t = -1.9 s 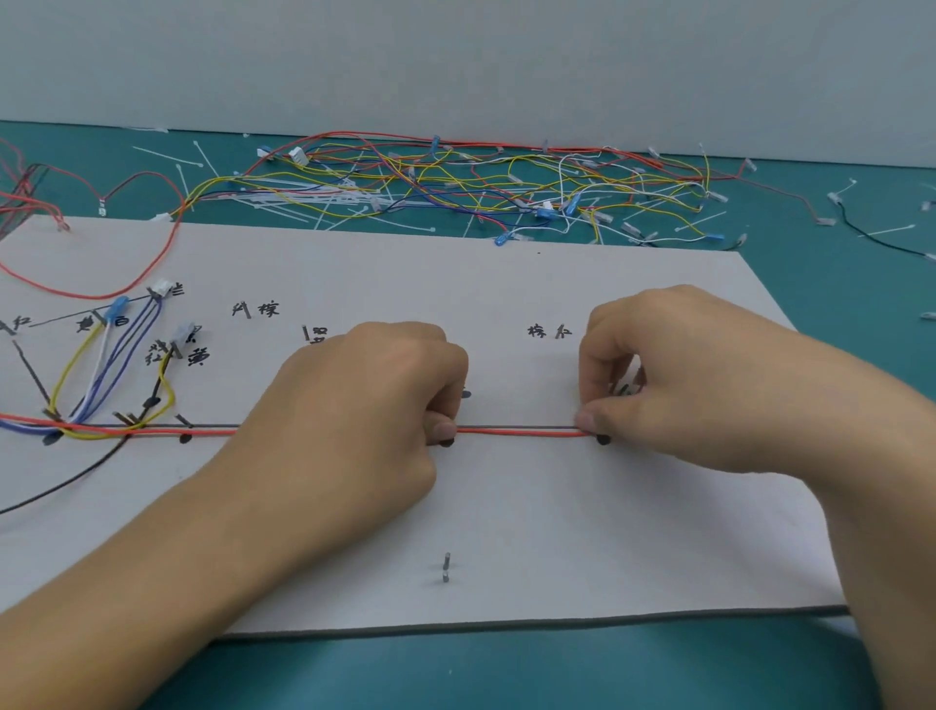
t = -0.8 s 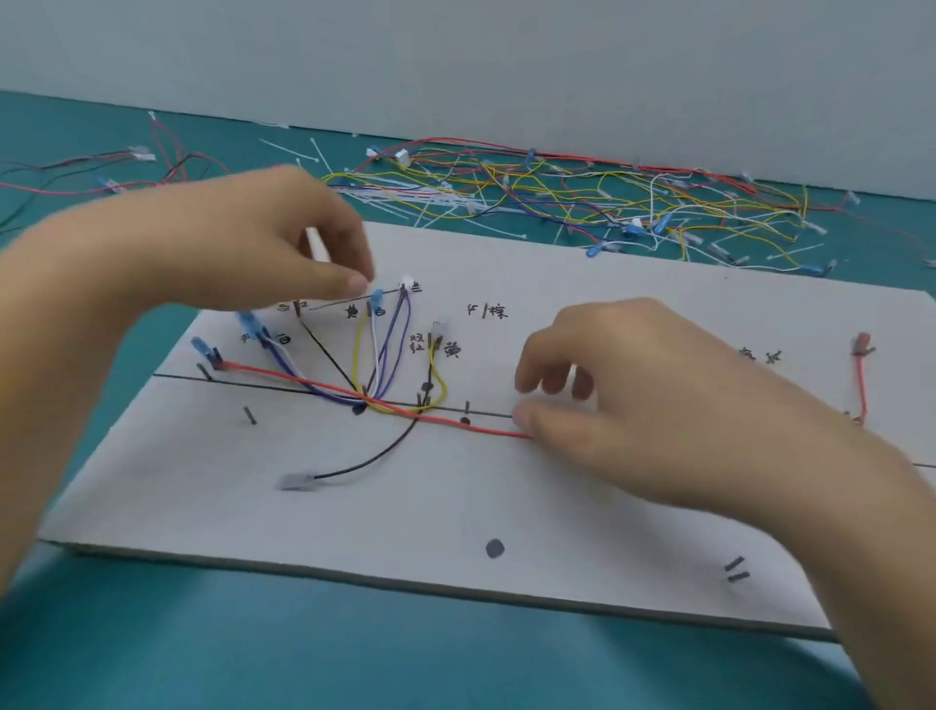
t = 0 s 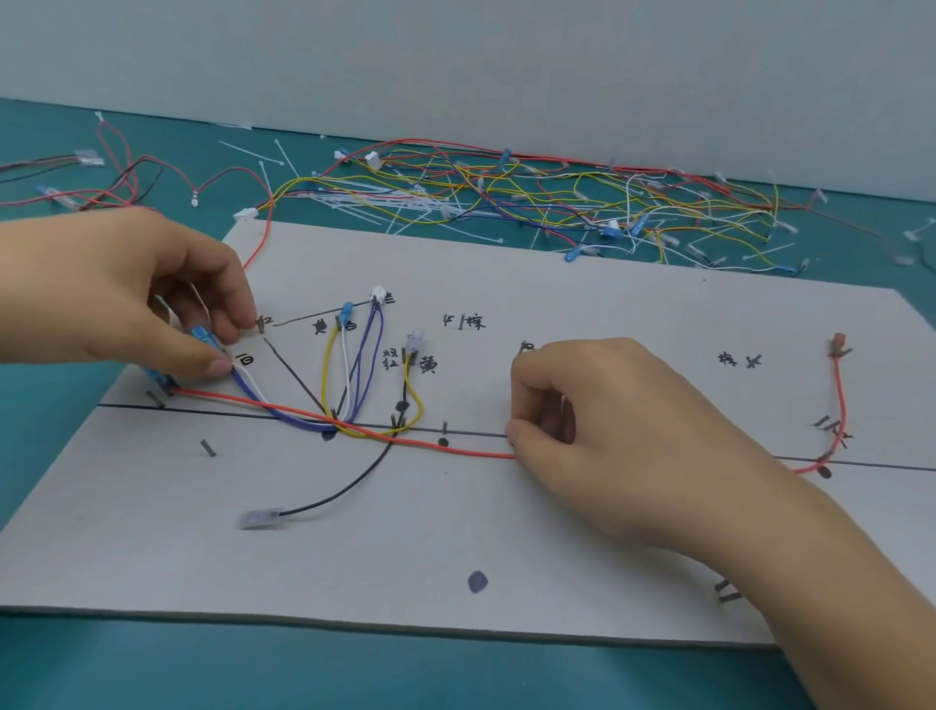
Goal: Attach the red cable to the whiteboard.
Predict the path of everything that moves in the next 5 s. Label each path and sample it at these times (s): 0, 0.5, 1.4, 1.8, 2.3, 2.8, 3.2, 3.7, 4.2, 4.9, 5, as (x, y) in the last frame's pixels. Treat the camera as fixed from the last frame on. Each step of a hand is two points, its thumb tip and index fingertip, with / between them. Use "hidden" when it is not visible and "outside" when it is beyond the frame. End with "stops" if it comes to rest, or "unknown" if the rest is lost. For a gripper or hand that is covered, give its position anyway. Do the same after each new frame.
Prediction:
red and gray cable with blue and clear connectors: (266, 234) (266, 234) (268, 234) (247, 248) (222, 226) (159, 116) (232, 124) (317, 279) (431, 278) (470, 192) (469, 192)
left hand: (204, 361)/(228, 329) (218, 364)/(245, 327) (265, 274)/(262, 260) (238, 269)/(234, 250) (178, 211)/(144, 224) (119, 127)/(138, 164) (235, 152)/(232, 192) (364, 292)/(404, 285) (306, 281)/(310, 245) (280, 252)/(274, 277) (272, 237)/(268, 263)
right hand: (521, 415)/(542, 430) (520, 416)/(545, 429) (546, 429)/(579, 438) (549, 427)/(583, 436) (549, 430)/(576, 439) (545, 425)/(570, 437) (537, 403)/(547, 411) (397, 318)/(379, 311) (531, 161)/(614, 234) (795, 75)/(767, 96) (785, 70)/(772, 78)

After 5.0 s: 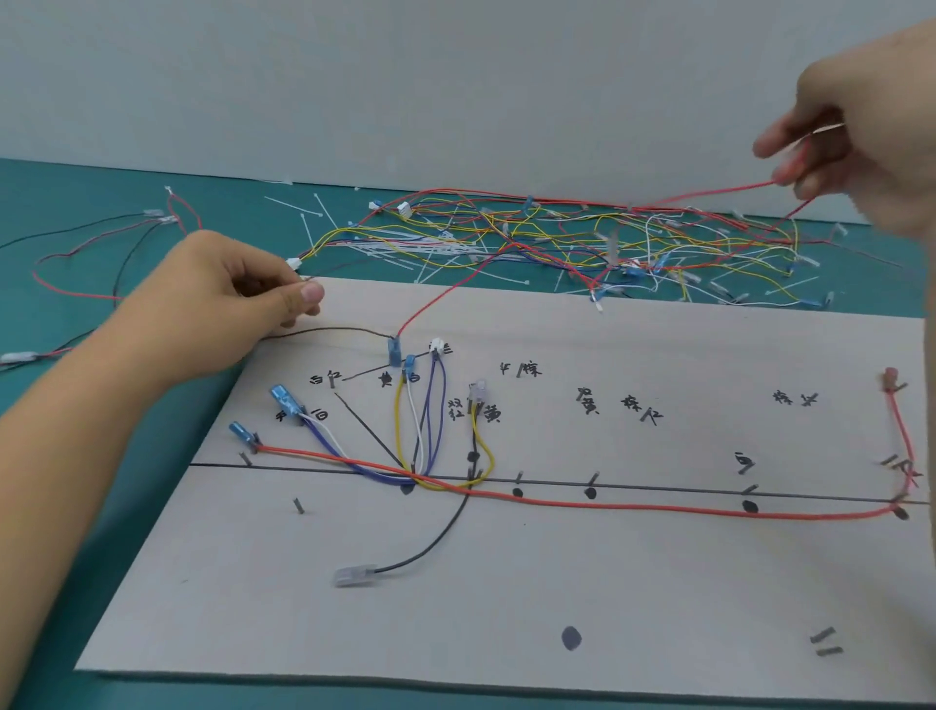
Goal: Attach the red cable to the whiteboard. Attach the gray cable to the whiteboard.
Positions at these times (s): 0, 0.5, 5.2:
red and gray cable with blue and clear connectors: (505, 246) (565, 435) hidden
left hand: (319, 287)/(315, 310) (342, 268)/(349, 286) unknown
right hand: (796, 128)/(784, 135) (452, 382)/(473, 383) unknown

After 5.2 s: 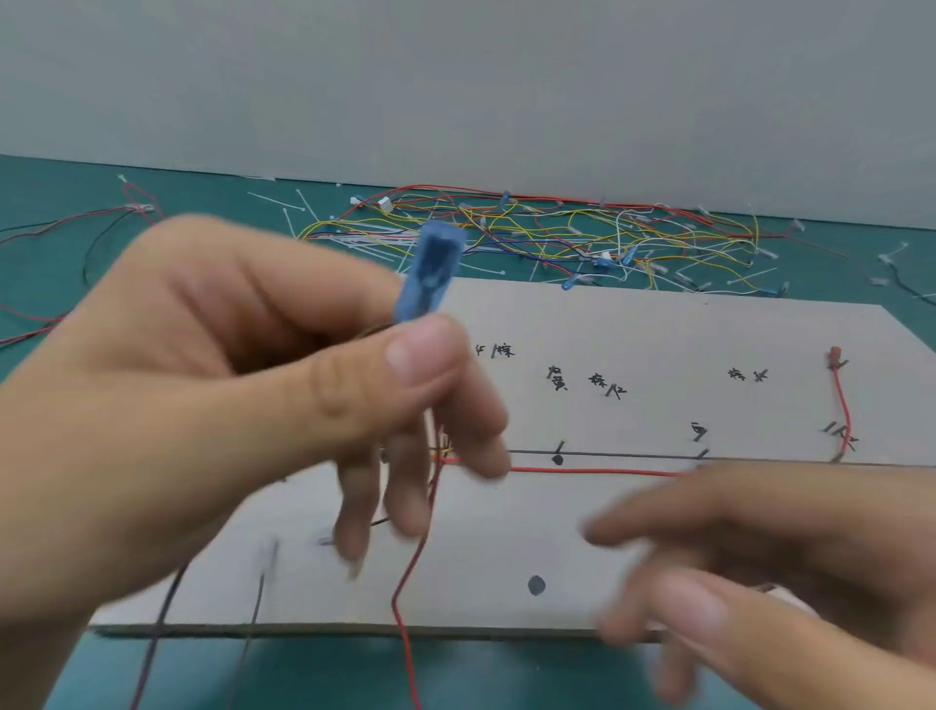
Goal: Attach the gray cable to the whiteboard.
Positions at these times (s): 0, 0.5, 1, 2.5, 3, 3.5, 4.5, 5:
red and gray cable with blue and clear connectors: hidden (520, 507) (561, 515) (565, 487) (416, 524) (410, 513) (359, 514) (387, 514)

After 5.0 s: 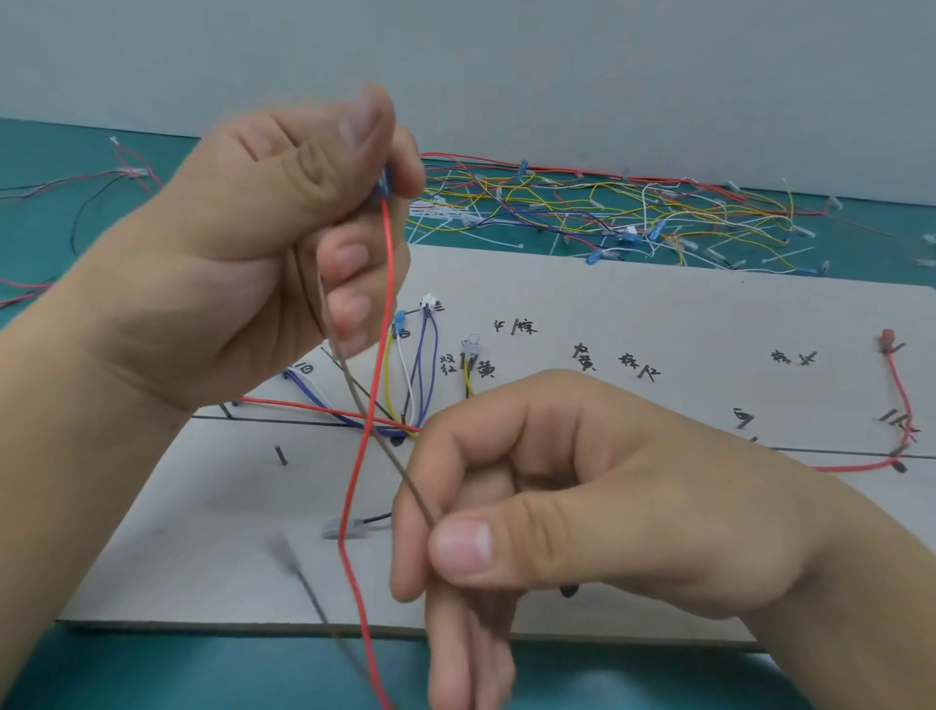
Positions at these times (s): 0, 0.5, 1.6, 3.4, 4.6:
red and gray cable with blue and clear connectors: (406, 504) (441, 504) (641, 474) (599, 473) (651, 485)

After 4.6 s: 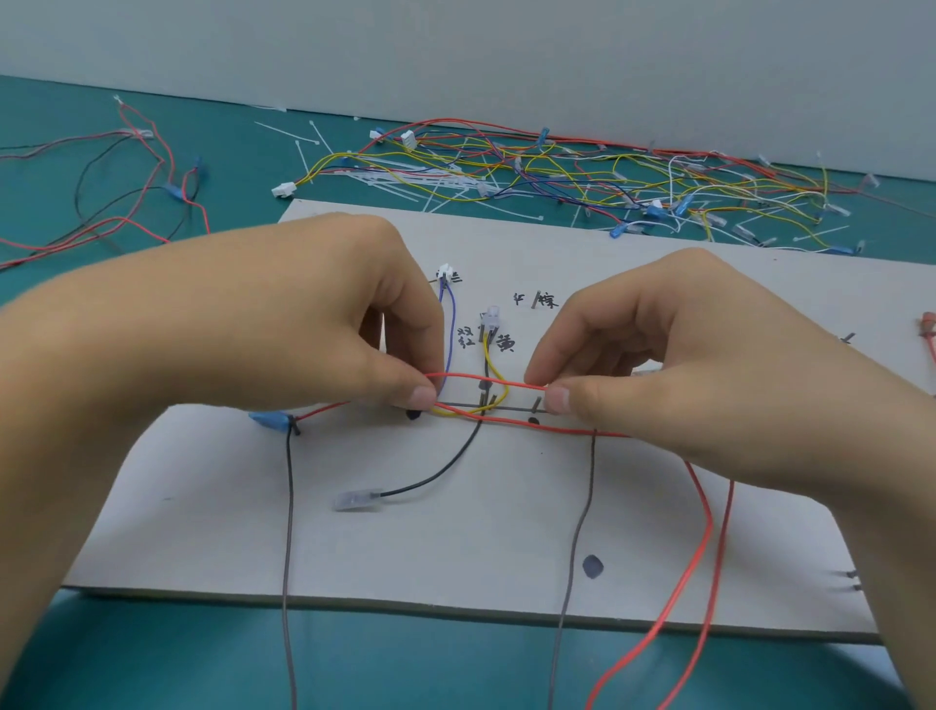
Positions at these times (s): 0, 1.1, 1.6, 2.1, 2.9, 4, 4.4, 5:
red and gray cable with blue and clear connectors: (687, 466) (608, 405) (616, 385) (605, 440) (648, 482) (582, 363) (527, 335) (452, 344)
left hand: (452, 397)/(463, 389) (436, 377)/(449, 385) (439, 382)/(454, 366) (429, 378)/(453, 382) (424, 382)/(452, 400) (435, 395)/(451, 401) (440, 397)/(452, 403) (463, 379)/(467, 310)
right hand: (552, 395)/(539, 395) (623, 218)/(598, 337) (628, 382)/(615, 381) (618, 430)/(587, 435) (572, 427)/(563, 426) (595, 341)/(564, 352) (551, 310)/(531, 319) (501, 310)/(508, 313)

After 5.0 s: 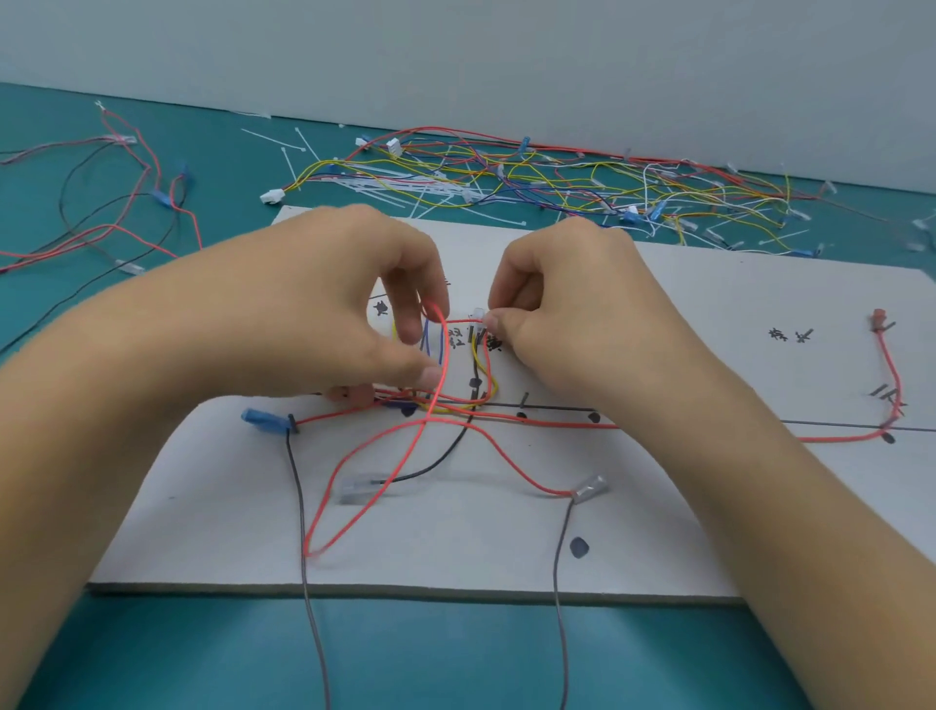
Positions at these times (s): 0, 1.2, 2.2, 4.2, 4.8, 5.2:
red and gray cable with blue and clear connectors: (443, 344) (483, 424) (508, 428) hidden hidden hidden
left hand: (455, 377)/(458, 312) (461, 406)/(473, 403) (478, 399)/(479, 402) unknown
right hand: (488, 312)/(495, 315) (504, 310)/(478, 306) (539, 314)/(484, 302) unknown

